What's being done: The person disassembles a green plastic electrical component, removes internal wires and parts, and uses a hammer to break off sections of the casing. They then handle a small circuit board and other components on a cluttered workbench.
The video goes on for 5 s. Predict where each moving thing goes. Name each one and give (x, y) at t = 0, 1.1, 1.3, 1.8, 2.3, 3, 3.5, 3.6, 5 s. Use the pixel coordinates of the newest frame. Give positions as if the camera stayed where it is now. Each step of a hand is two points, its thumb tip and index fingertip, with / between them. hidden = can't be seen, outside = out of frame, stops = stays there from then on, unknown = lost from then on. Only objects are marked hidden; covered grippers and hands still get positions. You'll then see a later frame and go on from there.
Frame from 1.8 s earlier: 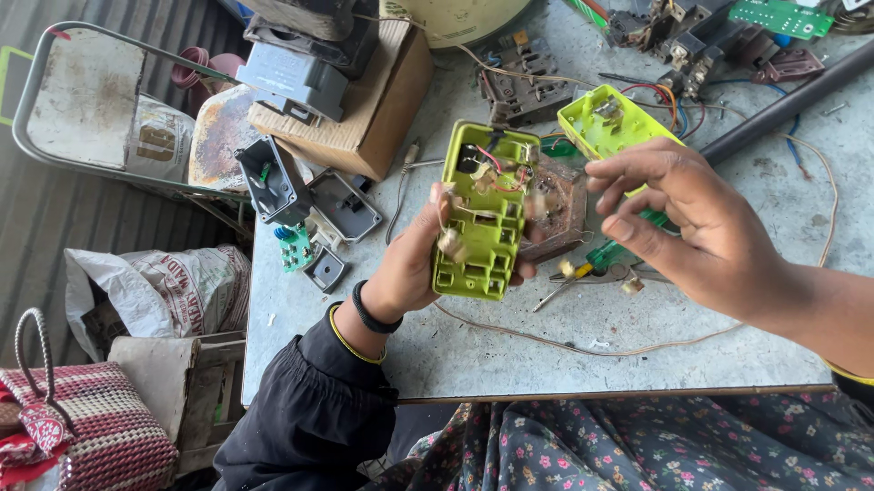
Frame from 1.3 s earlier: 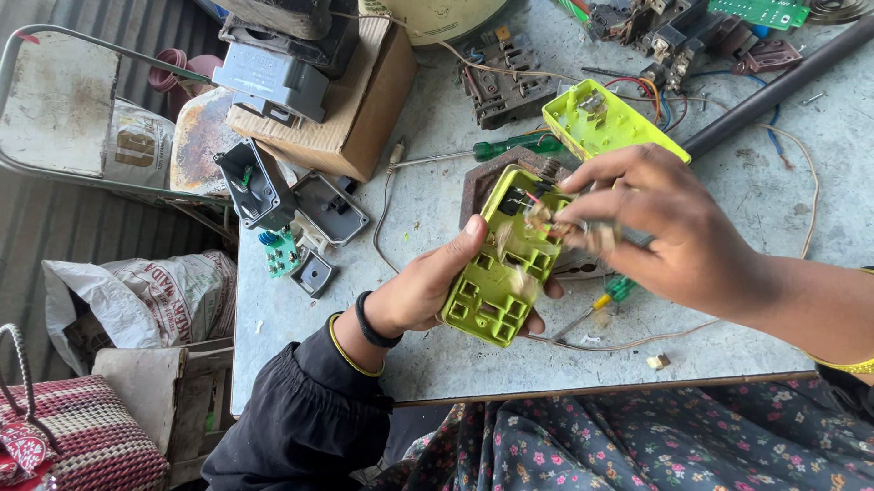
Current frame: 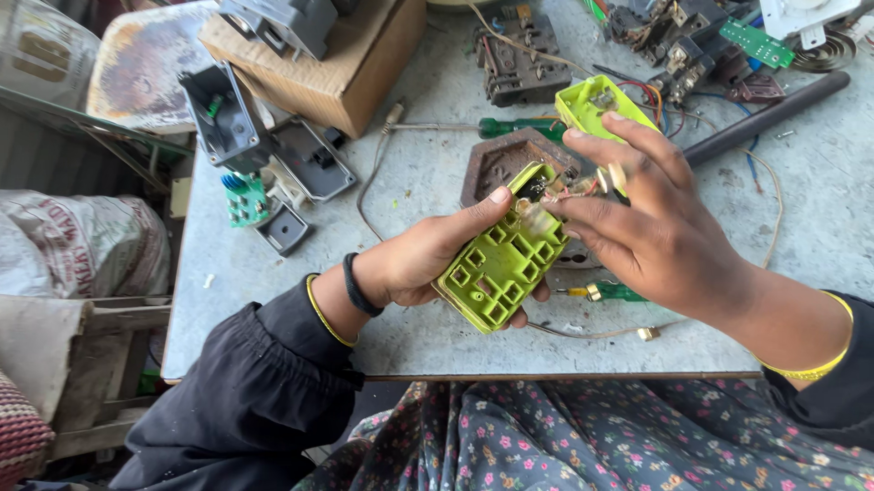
green plastic socket casing with switch: (505, 254) (529, 256) (528, 256) (493, 201) (466, 166) (434, 150) (429, 154) (428, 159) (450, 113)
small brass contact clip: hidden hidden hidden (659, 148) (644, 145) (674, 109) outside outside hidden
brass contact clip on thin wire: hidden hidden hidden (514, 216) (510, 172) (466, 167) (460, 158) (467, 153) (485, 149)
left hand: (498, 189)/(552, 244) (527, 229)/(564, 232) (522, 228)/(562, 225) (458, 165)/(534, 203) (426, 134)/(508, 158) (373, 121)/(476, 119) (372, 124)/(465, 124) (372, 122)/(464, 124) (414, 78)/(469, 81)
right hand: (573, 235)/(562, 208) (581, 227)/(611, 230) (576, 221)/(595, 216) (683, 155)/(662, 148) (669, 153)/(648, 136) (703, 108)/(682, 85) outside outside unknown

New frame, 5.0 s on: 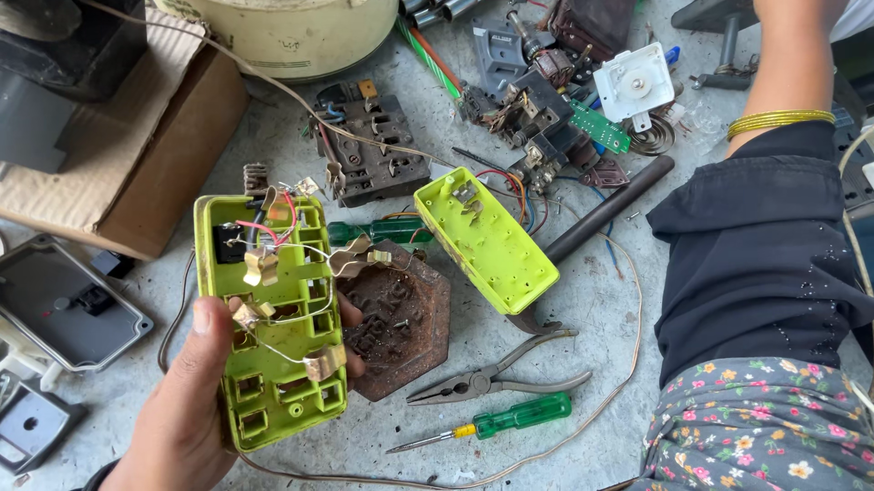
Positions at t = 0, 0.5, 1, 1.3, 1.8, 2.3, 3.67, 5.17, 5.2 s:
green plastic socket casing with switch: (270, 322) (275, 330) (255, 335) (257, 364) (219, 438) (150, 437) outside outside outside
short cable stub with red and black wires: (255, 191) (260, 199) (228, 212) hidden hidden hidden hidden (415, 426) (409, 423)
brass contact clip on thin wire: (324, 363) (334, 371) (319, 361) (331, 379) (356, 366) (569, 151) hidden hidden hidden
left hand: (202, 303)/(299, 259) (207, 311)/(317, 284) (181, 322)/(313, 303) (171, 352)/(315, 325) (91, 444)/(285, 368) (19, 457)/(228, 373) outside/(368, 418) outside/(390, 464) outside/(389, 462)

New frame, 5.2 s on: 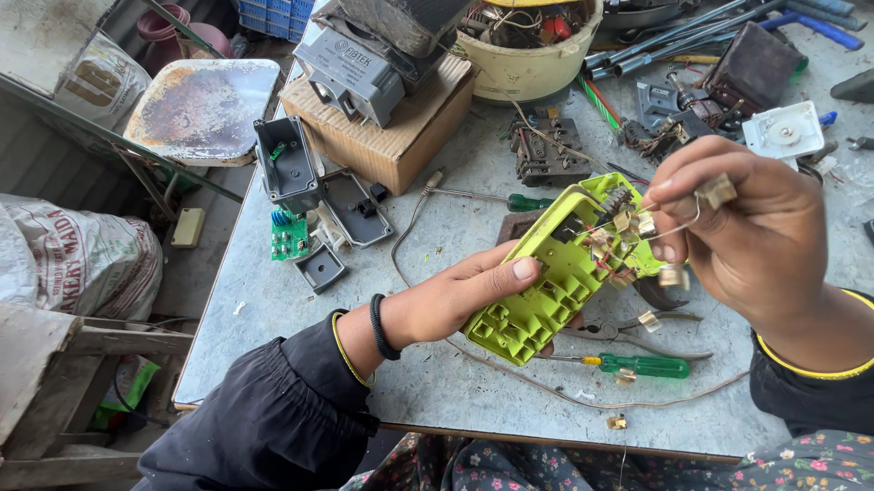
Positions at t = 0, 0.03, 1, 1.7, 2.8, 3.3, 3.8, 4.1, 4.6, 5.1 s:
green plastic socket casing with switch: (550, 273) (550, 273) (525, 210) (499, 211) (494, 258) stops
short cable stub with red and black wires: (615, 205) (611, 204) (569, 162) (523, 133) (501, 189) (498, 191) (503, 192) (500, 190) (500, 195) (500, 204)
left hand: (527, 263)/(573, 263) (527, 262)/(572, 263) (525, 258)/(523, 179) (480, 213)/(522, 196) (521, 261)/(534, 220) (523, 252)/(535, 219) (519, 250)/(526, 208) (518, 252)/(530, 223) (521, 255)/(525, 217) (506, 246)/(509, 207)
right hand: (683, 204)/(665, 196) (681, 201)/(664, 193) (599, 235)/(576, 200) (586, 251)/(552, 207) (564, 271)/(549, 254) (562, 281)/(559, 280) (551, 302)/(554, 307) (552, 314)/(558, 288) (563, 291)/(545, 243) (551, 291)/(530, 271)

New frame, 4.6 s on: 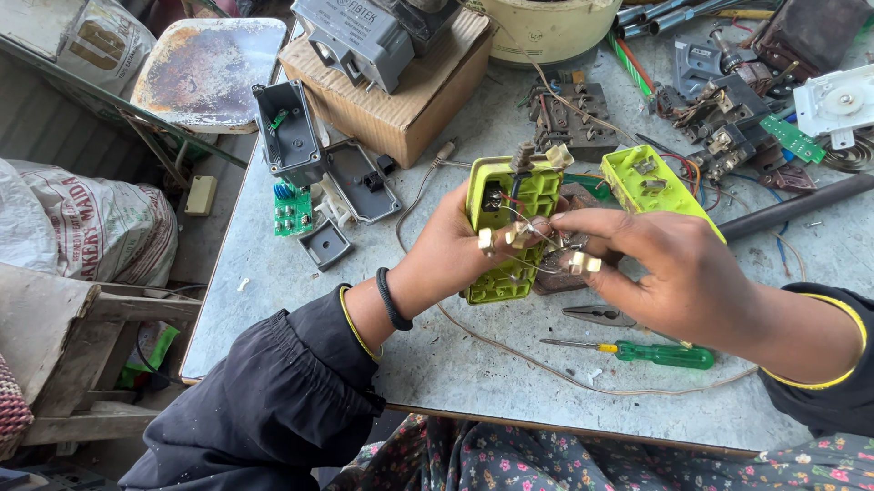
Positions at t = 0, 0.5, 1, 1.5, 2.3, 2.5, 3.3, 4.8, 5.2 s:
green plastic socket casing with switch: (509, 229) (507, 230) (512, 209) (502, 198) (502, 211) (499, 210) (524, 226) (539, 327) (469, 235)
short cable stub with red and black wires: (520, 166) (520, 176) (513, 212) (502, 195) (514, 163) (510, 162) (554, 232) (624, 317) (670, 238)
left hand: (541, 233)/(547, 191) (525, 222)/(529, 180) (512, 225)/(529, 154) (504, 215)/(527, 138) (523, 206)/(528, 156) (524, 202)/(526, 156) (545, 249)/(562, 173) (541, 356)/(560, 332) (507, 249)/(528, 234)
right hand: (585, 272)/(569, 221) (573, 272)/(551, 250) (560, 284)/(548, 275) (572, 269)/(551, 248) (601, 221)/(594, 204) (573, 266)/(562, 247) (577, 245)/(573, 200) (722, 328)/(713, 319) outside

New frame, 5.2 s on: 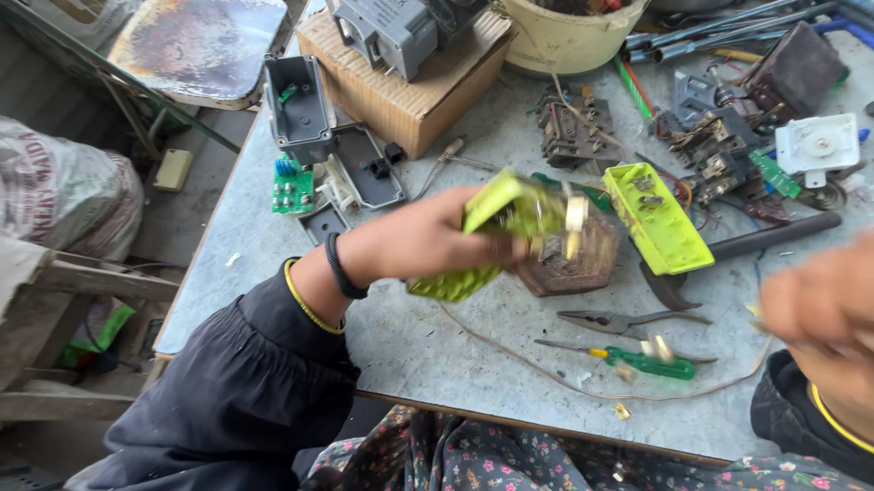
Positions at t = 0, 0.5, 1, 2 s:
green plastic socket casing with switch: (481, 239) (486, 215) (500, 225) (481, 207)
short cable stub with red and black wires: (674, 262) (754, 154) (682, 158) hidden
left hand: (518, 256)/(537, 245) (519, 216)/(534, 208) (522, 222)/(550, 209) (496, 188)/(541, 149)
right hand: outside (783, 162)/(779, 145) (702, 169)/(709, 140) (562, 283)/(547, 186)

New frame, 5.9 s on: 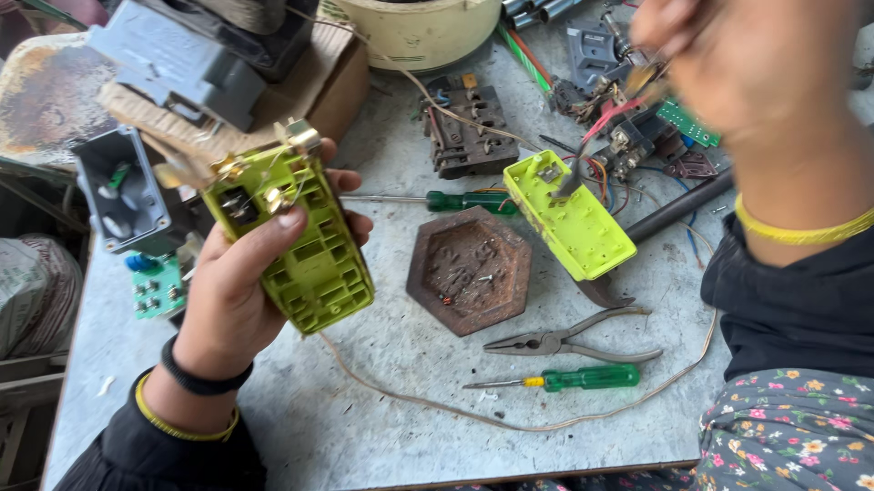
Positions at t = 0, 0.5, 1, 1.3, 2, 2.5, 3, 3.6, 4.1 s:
green plastic socket casing with switch: (291, 239) (272, 258) (297, 320) (351, 373) (373, 309) (360, 303) (387, 324) (402, 310) (405, 294)
green plastic back cover: (568, 214) (568, 214) (568, 214) (568, 214) (568, 214) (568, 214) (568, 214) (566, 251) (552, 270)
short cable stub with red and black wires: (601, 130) (530, 258) (530, 258) (530, 258) (530, 258) (530, 258) (530, 258) (556, 278) (543, 270)
left hand: (295, 218)/(320, 148) (273, 237)/(308, 170) (264, 301)/(346, 232) (301, 302)/(418, 288) (417, 369)/(382, 242) (423, 360)/(386, 244) (421, 393)/(396, 296) (395, 369)/(408, 277) (400, 339)/(407, 255)
right hand: outside (539, 148)/(533, 138) (520, 231)/(516, 201) (457, 370)/(450, 289) (485, 348)/(482, 301) (529, 359)/(545, 307) (604, 433)/(603, 380) (653, 335)/(656, 301) (664, 283)/(655, 254)

